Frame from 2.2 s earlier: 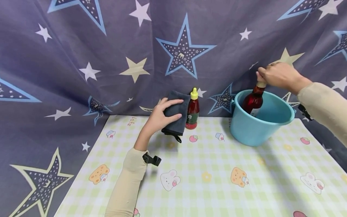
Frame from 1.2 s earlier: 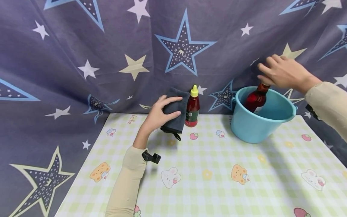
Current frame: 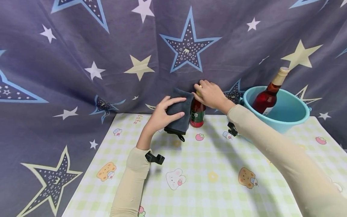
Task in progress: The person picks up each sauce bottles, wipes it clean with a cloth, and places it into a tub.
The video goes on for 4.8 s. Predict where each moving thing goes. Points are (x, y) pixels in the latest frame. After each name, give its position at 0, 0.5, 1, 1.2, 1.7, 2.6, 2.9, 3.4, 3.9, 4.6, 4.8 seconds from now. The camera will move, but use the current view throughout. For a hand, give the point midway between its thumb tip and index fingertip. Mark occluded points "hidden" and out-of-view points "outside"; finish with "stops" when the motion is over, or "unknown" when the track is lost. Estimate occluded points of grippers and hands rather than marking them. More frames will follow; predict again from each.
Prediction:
red sauce bottle with yellow cap: (198, 110) (198, 110) (200, 110) (204, 107) (210, 121) (207, 132) stops
folded dark grey cloth: (179, 112) (179, 113) (179, 113) (179, 112) (186, 114) (187, 117) (187, 116) (188, 117) (189, 117) (194, 125) (192, 128)
left hand: (181, 106) (181, 106) (181, 106) (181, 107) (188, 109) (189, 111) (189, 111) (190, 111) (190, 109) (196, 114) (195, 118)
right hand: (191, 91) (191, 93) (192, 94) (199, 91) (205, 103) (202, 116) (200, 113) (202, 111) stops

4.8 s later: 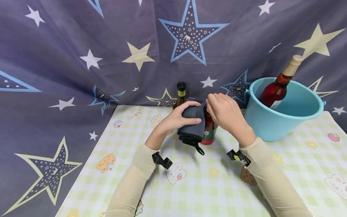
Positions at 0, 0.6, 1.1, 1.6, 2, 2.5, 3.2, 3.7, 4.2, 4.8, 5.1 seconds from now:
folded dark grey cloth: (192, 122) (189, 126) (189, 129) (189, 131) (189, 134) (189, 137) (185, 110) (195, 109) (197, 112) (195, 114) (196, 115)
left hand: (196, 112) (194, 118) (195, 123) (194, 127) (194, 129) (194, 130) (188, 104) (195, 101) (198, 104) (198, 107) (199, 110)

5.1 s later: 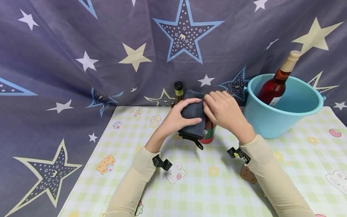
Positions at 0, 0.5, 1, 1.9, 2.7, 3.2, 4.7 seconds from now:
folded dark grey cloth: (193, 115) (193, 115) (193, 115) (191, 120) (190, 128) (190, 134) (196, 118)
left hand: (197, 109) (197, 111) (197, 111) (195, 116) (194, 124) (193, 129) (197, 109)

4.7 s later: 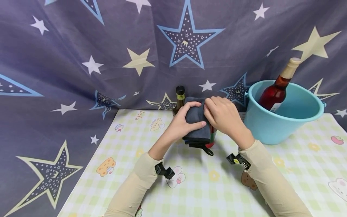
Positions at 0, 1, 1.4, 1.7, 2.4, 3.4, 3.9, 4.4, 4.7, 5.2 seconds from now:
red sauce bottle with yellow cap: (213, 133) (209, 131) (209, 130) (208, 130) (207, 130) (207, 130) (205, 132) (205, 128) stops
folded dark grey cloth: (197, 122) (193, 126) (192, 126) (191, 126) (191, 132) (191, 140) (184, 129) (178, 120) (179, 117) (186, 115)
left hand: (199, 113) (197, 120) (197, 120) (196, 121) (195, 127) (194, 134) (189, 124) (182, 114) (183, 111) (188, 107)

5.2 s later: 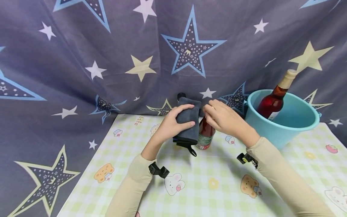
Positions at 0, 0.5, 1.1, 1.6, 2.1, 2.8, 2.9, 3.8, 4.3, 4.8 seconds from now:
folded dark grey cloth: (188, 121) (189, 122) (190, 117) (194, 121) (192, 123) (190, 127) (190, 127) (188, 130) (189, 131) (191, 133)
left hand: (190, 114) (192, 114) (191, 110) (195, 113) (195, 118) (194, 122) (194, 123) (193, 126) (193, 127) (195, 128)

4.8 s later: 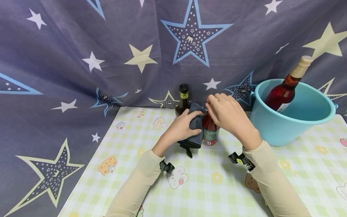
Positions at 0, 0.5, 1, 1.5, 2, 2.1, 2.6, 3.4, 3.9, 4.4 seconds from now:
folded dark grey cloth: (194, 127) (192, 128) (195, 113) (199, 116) (198, 118) (198, 118) (196, 120) (195, 123) (194, 127) (194, 131)
left hand: (198, 122) (196, 124) (197, 106) (200, 107) (200, 110) (201, 111) (200, 114) (199, 118) (198, 122) (198, 126)

